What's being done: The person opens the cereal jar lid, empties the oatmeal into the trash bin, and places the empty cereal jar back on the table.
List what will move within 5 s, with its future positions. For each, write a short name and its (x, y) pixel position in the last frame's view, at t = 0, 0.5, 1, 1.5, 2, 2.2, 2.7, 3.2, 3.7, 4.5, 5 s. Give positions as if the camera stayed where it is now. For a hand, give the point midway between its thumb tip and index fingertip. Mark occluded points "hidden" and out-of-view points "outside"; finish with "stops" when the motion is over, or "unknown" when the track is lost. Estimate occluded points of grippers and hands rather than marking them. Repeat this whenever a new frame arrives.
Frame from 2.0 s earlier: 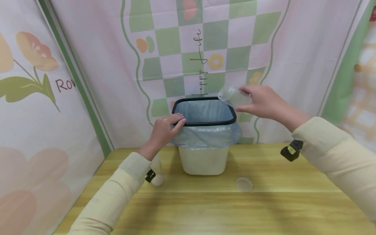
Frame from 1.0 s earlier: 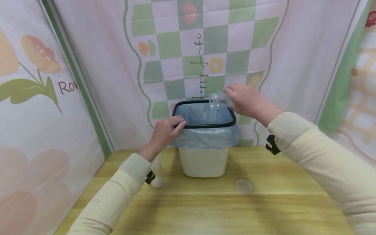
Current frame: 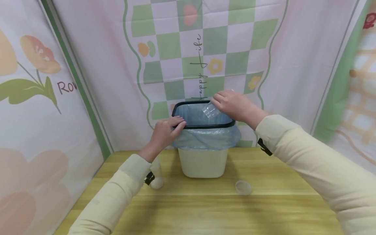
clear plastic jar: (218, 104) (217, 105) (215, 104) (214, 103) (214, 105) (214, 103) (213, 102) (211, 103) (212, 92) stops
right hand: (224, 101) (224, 103) (223, 102) (222, 103) (219, 105) (218, 105) (216, 108) (215, 109) (215, 102) stops

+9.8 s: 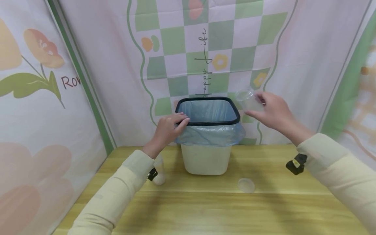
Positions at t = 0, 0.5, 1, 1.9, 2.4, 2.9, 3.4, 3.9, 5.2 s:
clear plastic jar: (250, 102) (257, 110) (258, 126) (250, 150) (244, 159) (238, 170) (233, 176) (231, 180) (229, 180)
right hand: (258, 106) (264, 113) (265, 128) (256, 150) (251, 159) (245, 169) (240, 175) (238, 179) (236, 178)

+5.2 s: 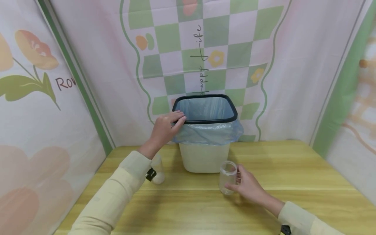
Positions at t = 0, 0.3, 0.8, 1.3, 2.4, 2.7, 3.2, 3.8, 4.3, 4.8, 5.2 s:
clear plastic jar with oatmeal: (157, 169) (157, 169) (157, 169) (157, 169) (157, 169) (157, 169) (156, 169) (156, 169) (157, 171) (165, 176) (175, 183)
translucent round jar lid: hidden hidden (154, 158) (154, 158) (154, 158) (154, 158) (153, 158) (154, 159) (156, 160) (166, 164) (177, 171)
left hand: (193, 117) (192, 116) (186, 115) (171, 121) (156, 154) (158, 161) (163, 167) (165, 168) (165, 168) (174, 175) (183, 181)
right hand: (235, 176) (235, 176) (234, 175) (235, 175) (247, 172) (248, 176) (245, 184) (237, 193) (232, 196) (227, 193) (223, 191)

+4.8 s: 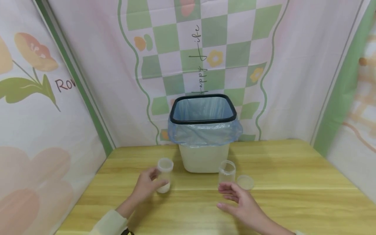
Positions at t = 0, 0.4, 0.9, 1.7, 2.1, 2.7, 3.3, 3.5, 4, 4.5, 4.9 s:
clear plastic jar with oatmeal: (164, 176) (174, 183) (183, 192) (194, 199) (196, 201) (197, 202) (196, 206) (196, 205) (198, 200) stops
translucent round jar lid: (165, 164) (176, 171) (187, 179) (200, 185) (203, 188) (204, 189) (202, 193) (202, 192) (204, 186) stops
left hand: (173, 175) (183, 181) (193, 190) (204, 198) (207, 201) (208, 202) (207, 205) (206, 204) stops
right hand: (226, 193) (223, 191) (216, 190) (210, 189) (210, 188) (209, 191) (210, 195) (211, 193) stops

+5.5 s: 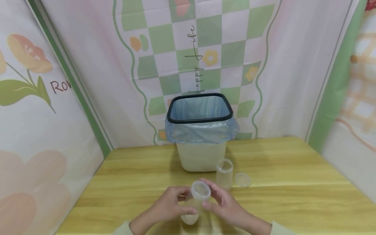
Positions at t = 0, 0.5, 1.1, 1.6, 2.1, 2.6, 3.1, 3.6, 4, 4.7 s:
clear plastic jar with oatmeal: (194, 204) (195, 199) (196, 200) (196, 203) (195, 197) (198, 199) (198, 201) (198, 203) (195, 195) (196, 199)
translucent round jar lid: (201, 190) (201, 186) (203, 188) (202, 188) (201, 183) (206, 187) (204, 186) (203, 188) (200, 181) (202, 184)
left hand: (206, 203) (206, 198) (207, 200) (206, 201) (206, 197) (209, 199) (208, 200) (207, 201) (206, 194) (207, 198)

